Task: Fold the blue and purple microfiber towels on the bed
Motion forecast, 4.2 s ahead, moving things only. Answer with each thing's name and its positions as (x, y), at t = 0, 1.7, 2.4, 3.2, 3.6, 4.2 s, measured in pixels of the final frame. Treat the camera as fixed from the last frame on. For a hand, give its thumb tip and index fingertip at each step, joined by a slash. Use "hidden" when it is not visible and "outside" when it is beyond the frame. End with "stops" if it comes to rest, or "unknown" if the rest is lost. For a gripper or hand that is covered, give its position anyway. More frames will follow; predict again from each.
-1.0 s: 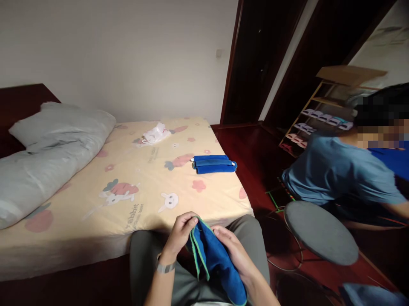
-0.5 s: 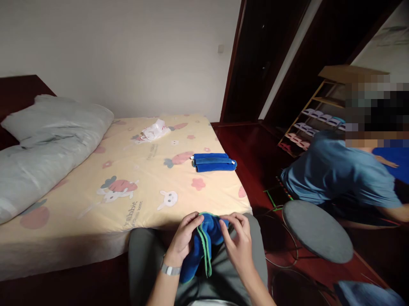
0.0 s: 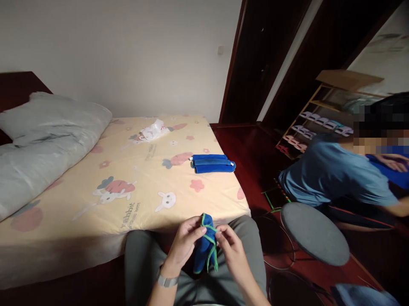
blue towel with green trim: (206, 244) (187, 169) (194, 199) (192, 201) (190, 202) (192, 199)
right hand: (216, 233)/(215, 237) (253, 148)/(255, 150) (242, 203)/(241, 206) (243, 199)/(243, 202) (229, 172)/(229, 173) (221, 162)/(219, 163)

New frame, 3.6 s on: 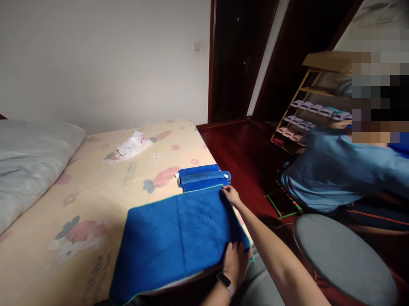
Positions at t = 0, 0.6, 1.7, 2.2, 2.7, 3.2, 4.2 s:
blue towel with green trim: (180, 238) (180, 239) (157, 254) (146, 260) outside outside (174, 234)
left hand: (246, 259)/(251, 251) (237, 271)/(240, 270) (127, 302)/(135, 293) (119, 304)/outside outside outside (132, 266)/(130, 268)
right hand: (224, 189)/(224, 188) (212, 179)/(210, 180) (134, 214)/(135, 214) (124, 213)/(130, 213) (161, 231)/(163, 223) (267, 285)/(264, 253) (217, 242)/(221, 250)

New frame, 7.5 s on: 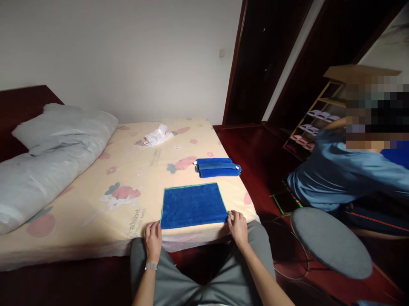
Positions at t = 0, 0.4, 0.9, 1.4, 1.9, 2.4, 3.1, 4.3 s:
left hand: (159, 227)/(159, 223) (181, 236)/(183, 222) (165, 232)/(167, 225) (160, 232)/(164, 227) (160, 220)/(161, 219) (161, 222)/(160, 217) (176, 229)/(179, 218) (162, 218)/(163, 216)
right hand: (230, 216)/(231, 212) (211, 231)/(206, 218) (230, 223)/(223, 214) (232, 224)/(227, 220) (229, 212)/(226, 211) (228, 213)/(227, 209) (224, 222)/(218, 211) (228, 209)/(228, 209)

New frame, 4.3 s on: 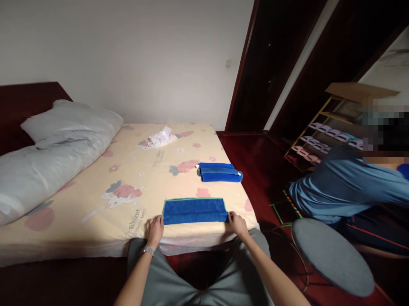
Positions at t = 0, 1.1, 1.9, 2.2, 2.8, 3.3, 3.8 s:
blue towel with green trim: (195, 211) (194, 206) (194, 203) (194, 196) (201, 190) (222, 166) (219, 167)
left hand: (163, 218)/(164, 217) (165, 209)/(165, 208) (167, 208)/(172, 201) (167, 197)/(167, 200) (175, 191)/(173, 192) (200, 166)/(197, 164) (187, 199)/(187, 192)
right hand: (229, 214)/(229, 214) (226, 207)/(223, 206) (222, 207)/(217, 201) (221, 195)/(221, 197) (227, 187)/(228, 189) (245, 163)/(249, 163) (218, 179)/(211, 162)

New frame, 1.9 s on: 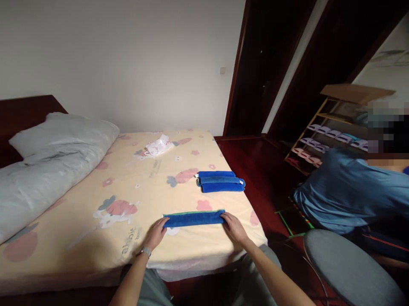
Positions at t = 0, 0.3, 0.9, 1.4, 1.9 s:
blue towel with green trim: (194, 218) (194, 211) (202, 204) (223, 176) (220, 176)
left hand: (165, 227)/(170, 217) (165, 213)/(164, 217) (173, 206)/(171, 208) (199, 177)/(197, 175) (186, 214)/(187, 206)
right hand: (226, 223)/(220, 216) (223, 208)/(224, 210) (230, 200)/(231, 201) (247, 171)/(251, 170) (219, 189)/(211, 171)

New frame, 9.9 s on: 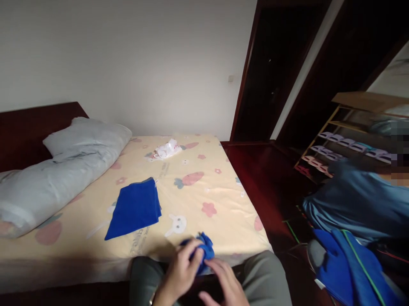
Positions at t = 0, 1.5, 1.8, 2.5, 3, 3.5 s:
royal blue towel with white tag: (203, 251) (207, 288) (212, 264) (207, 216) (208, 214) (209, 225)
left hand: (196, 248)/(200, 250) (104, 248)/(98, 252) (149, 213)/(146, 214) (165, 190)/(162, 192) (162, 229)/(161, 230) (158, 239)/(157, 238)
right hand: (202, 291)/(206, 266) (318, 266)/(314, 263) (288, 225)/(296, 229) (247, 191)/(250, 190) (269, 222)/(271, 227) (278, 242)/(280, 245)

